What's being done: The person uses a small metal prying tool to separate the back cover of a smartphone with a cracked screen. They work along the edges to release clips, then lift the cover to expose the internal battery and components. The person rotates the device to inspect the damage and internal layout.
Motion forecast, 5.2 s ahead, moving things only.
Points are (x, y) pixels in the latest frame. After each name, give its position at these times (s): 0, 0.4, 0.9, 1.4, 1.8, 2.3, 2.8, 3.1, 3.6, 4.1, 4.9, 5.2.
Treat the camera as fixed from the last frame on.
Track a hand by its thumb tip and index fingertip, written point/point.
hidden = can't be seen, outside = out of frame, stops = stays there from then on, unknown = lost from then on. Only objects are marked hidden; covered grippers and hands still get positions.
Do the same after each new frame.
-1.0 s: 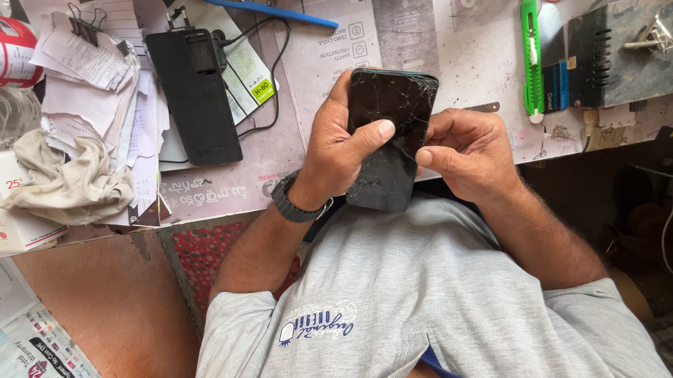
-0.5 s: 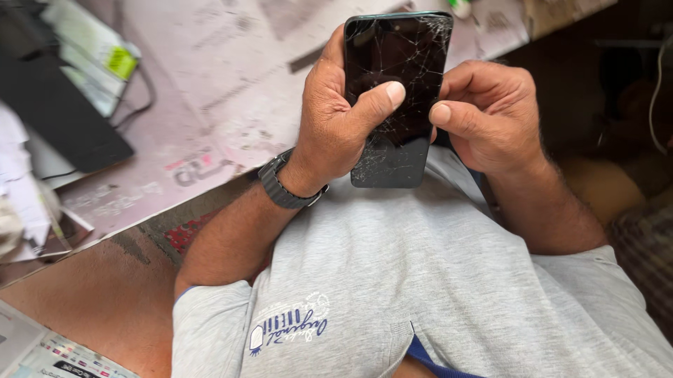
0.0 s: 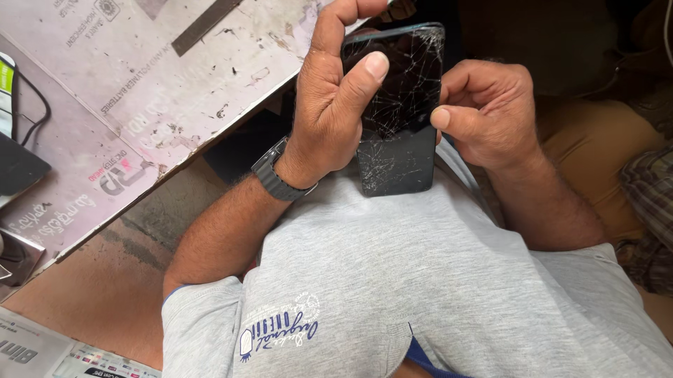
smartphone with cracked screen: (395, 109) (400, 120) (394, 120) (383, 125) (321, 68) (231, 24) (212, 36) (210, 37) (208, 38) (208, 39) (192, 15) (175, 27)
left hand: (379, 65)/(384, 21) (367, 61)/(394, 52) (362, 58)/(388, 52) (357, 55)/(371, 54) (232, 5)/outside (195, 45)/outside (179, 43)/outside (180, 49)/outside (181, 54)/outside (183, 58)/outside (189, 57)/outside (165, 62)/outside
right hand: (438, 113)/(435, 108) (448, 115)/(434, 118) (443, 115)/(427, 122) (432, 122)/(411, 122) (388, 125)/(316, 99) (307, 86)/(258, 13) (279, 103)/(231, 22) (278, 102)/(231, 23) (280, 102)/(230, 24) (276, 99)/(229, 23) (258, 74)/outside (266, 105)/outside

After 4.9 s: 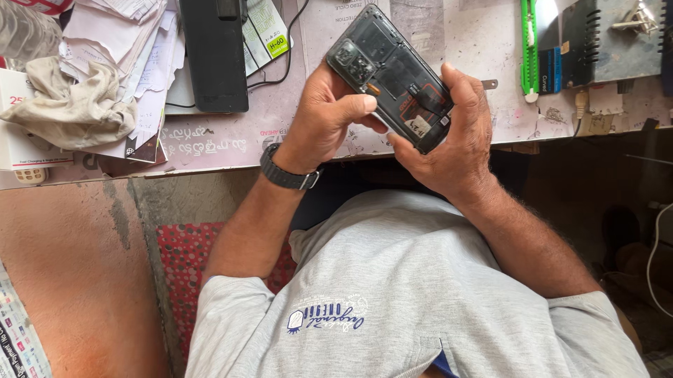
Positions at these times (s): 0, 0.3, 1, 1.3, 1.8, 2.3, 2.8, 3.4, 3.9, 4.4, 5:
smartphone with cracked screen: (392, 79) (371, 79) (369, 84) (369, 80) (371, 78) (373, 78) (371, 79) (378, 86) (378, 93) (378, 100) (375, 99)
left hand: (372, 98)/(379, 52) (349, 92)/(358, 53) (341, 96)/(350, 58) (347, 95)/(351, 52) (363, 117)/(359, 56) (355, 110)/(363, 61) (344, 96)/(358, 62) (349, 117)/(363, 77) (351, 119)/(362, 84) (357, 122)/(365, 79) (350, 123)/(359, 91)
right hand: (394, 133)/(445, 69) (378, 155)/(423, 75) (378, 156)/(427, 78) (377, 154)/(426, 79) (379, 154)/(426, 84) (377, 153)/(421, 85) (378, 153)/(419, 89) (377, 164)/(422, 107) (380, 174)/(420, 116) (383, 178)/(415, 119) (375, 180)/(413, 123)

